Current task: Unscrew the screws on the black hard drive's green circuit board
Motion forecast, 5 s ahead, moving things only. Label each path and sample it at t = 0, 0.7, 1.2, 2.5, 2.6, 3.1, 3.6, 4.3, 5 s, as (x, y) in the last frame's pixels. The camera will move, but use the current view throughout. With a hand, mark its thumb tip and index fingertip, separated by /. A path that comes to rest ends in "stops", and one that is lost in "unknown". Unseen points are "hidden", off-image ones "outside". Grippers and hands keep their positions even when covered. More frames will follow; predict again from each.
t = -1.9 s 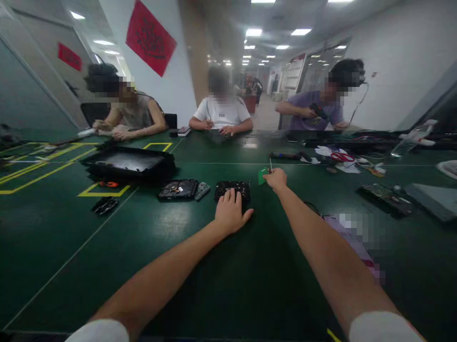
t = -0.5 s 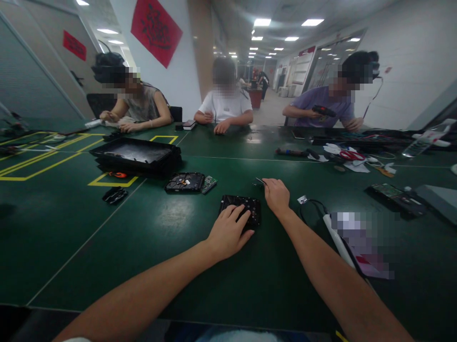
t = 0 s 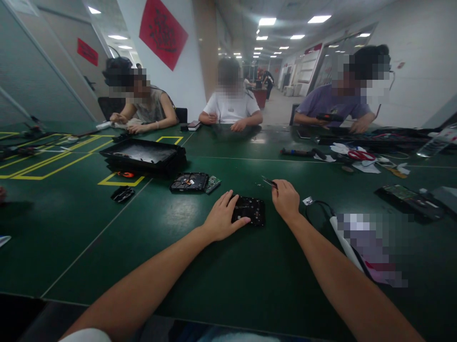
green circuit board: hidden (271, 186) (275, 188) (272, 191) (272, 190) (268, 193) (261, 201) (255, 205) (255, 206)
yellow and black screwdriver: (273, 185) (283, 192) (286, 193) (286, 196) (287, 195) (283, 197) (277, 201) stops
left hand: (248, 219)/(239, 196) (213, 193)/(194, 181) (210, 192)/(198, 181) (251, 225)/(247, 199) (253, 222)/(248, 198) (255, 218)/(249, 193) (248, 224)/(248, 194) stops
right hand: (275, 187)/(271, 182) (273, 190)/(275, 192) (276, 190)/(279, 193) (277, 190)/(281, 185) (278, 189)/(281, 185) (273, 192)/(277, 190) (267, 199)/(267, 189) (261, 202)/(261, 195) (264, 201)/(264, 195)

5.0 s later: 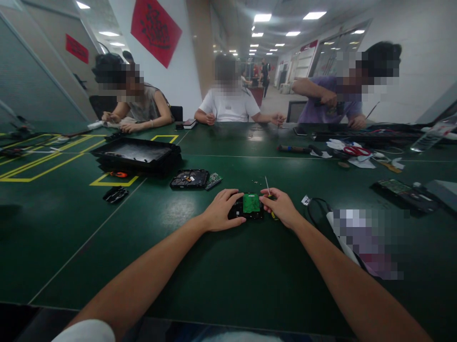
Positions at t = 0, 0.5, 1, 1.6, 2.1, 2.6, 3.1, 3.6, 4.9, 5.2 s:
yellow and black screwdriver: (271, 198) (269, 193) (265, 194) (274, 191) (268, 184) (264, 183) (268, 189) (268, 194) stops
left hand: (243, 221)/(245, 193) (249, 223)/(253, 208) (249, 221)/(251, 205) (265, 225)/(266, 209) (261, 224)/(263, 208) (234, 194)/(237, 190) (236, 198)/(241, 193) (236, 200)/(240, 196) (243, 229)/(249, 202) (250, 222)/(250, 200)
right hand: (260, 198)/(261, 192) (262, 194)/(259, 188) (257, 200)/(256, 191) (273, 190)/(270, 191) (265, 185)/(266, 184) (261, 183)/(263, 184) (265, 190)/(266, 190) (269, 196)/(268, 196) (272, 196)/(271, 197) (272, 198)/(271, 198)

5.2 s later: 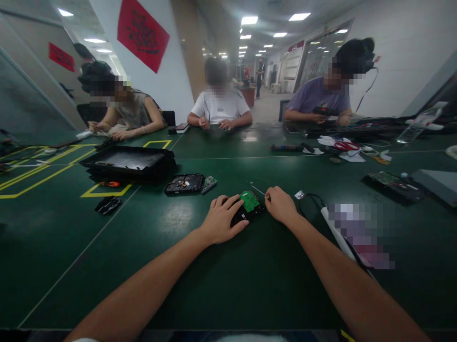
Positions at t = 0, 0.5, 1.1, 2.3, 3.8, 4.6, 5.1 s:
black hard drive: (244, 208) (246, 217) stops
left hand: (247, 223)/(245, 202) (240, 210)/(242, 202) (253, 219)/(251, 204) (254, 231)/(256, 209) (254, 231)/(256, 209) (253, 226)/(254, 203) (254, 226)/(253, 203)
right hand: (267, 198)/(267, 198) (269, 196)/(267, 197) (258, 198)/(259, 200) (258, 207)/(258, 209) stops

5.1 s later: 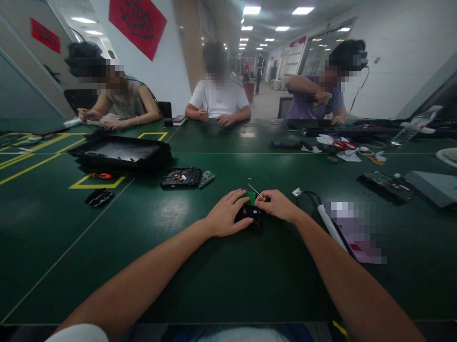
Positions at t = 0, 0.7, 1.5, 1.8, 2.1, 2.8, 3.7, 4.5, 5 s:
yellow and black screwdriver: (261, 197) (261, 196) (261, 197) (261, 196) (262, 196) (261, 196) (284, 184) (285, 184) (280, 179)
right hand: (256, 203)/(256, 205) (255, 203)/(256, 203) (254, 203)/(256, 203) (255, 203)/(256, 203) (255, 203)/(256, 203) (255, 203)/(256, 203) (275, 181)/(277, 181) (278, 183)/(277, 179) unknown

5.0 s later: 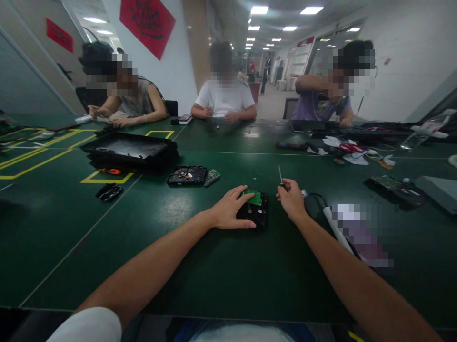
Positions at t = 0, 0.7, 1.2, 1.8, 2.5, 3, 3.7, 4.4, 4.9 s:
yellow and black screwdriver: (286, 180) (280, 173) (290, 179) (283, 180) (282, 180) (281, 178) (288, 179) (276, 182) (275, 183)

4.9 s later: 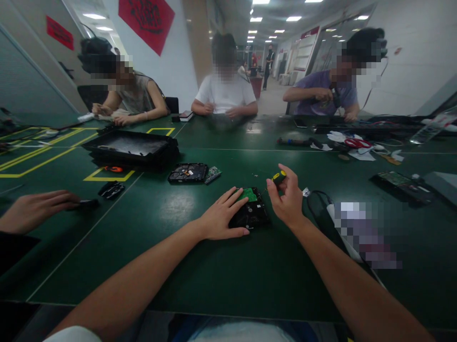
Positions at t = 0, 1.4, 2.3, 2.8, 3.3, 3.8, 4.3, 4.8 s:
yellow and black screwdriver: (276, 181) (275, 181) (274, 180) (274, 180) (274, 180) (271, 180) (271, 180) (267, 177)

